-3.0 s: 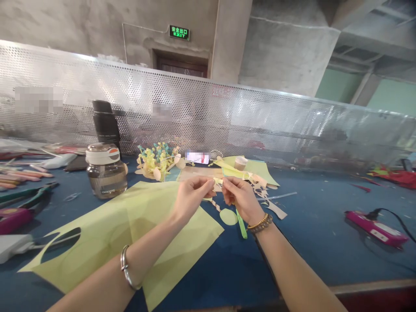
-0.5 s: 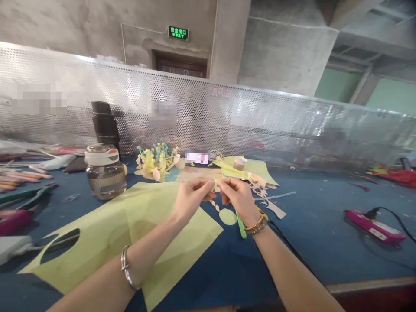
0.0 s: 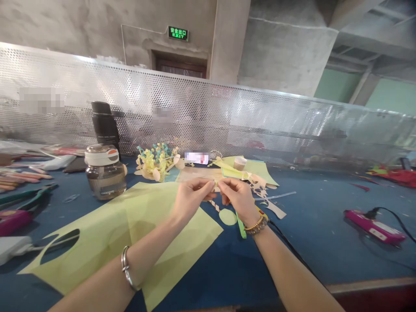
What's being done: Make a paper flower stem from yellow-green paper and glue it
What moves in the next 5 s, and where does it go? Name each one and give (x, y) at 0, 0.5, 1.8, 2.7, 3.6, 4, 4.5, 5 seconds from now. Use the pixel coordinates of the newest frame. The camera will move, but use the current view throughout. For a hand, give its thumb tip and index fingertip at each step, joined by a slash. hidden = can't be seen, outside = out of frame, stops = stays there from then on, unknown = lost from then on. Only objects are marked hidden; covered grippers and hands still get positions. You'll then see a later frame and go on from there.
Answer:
small yellow-green paper strip: (216, 184) (217, 184) (215, 186) (214, 190) (215, 193) (214, 195) (211, 190) (212, 186)

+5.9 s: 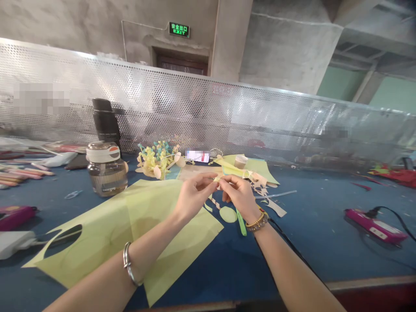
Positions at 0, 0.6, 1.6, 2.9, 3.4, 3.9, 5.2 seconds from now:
left hand: (217, 184)/(218, 176) (219, 185)/(222, 184) (218, 181)/(217, 185) stops

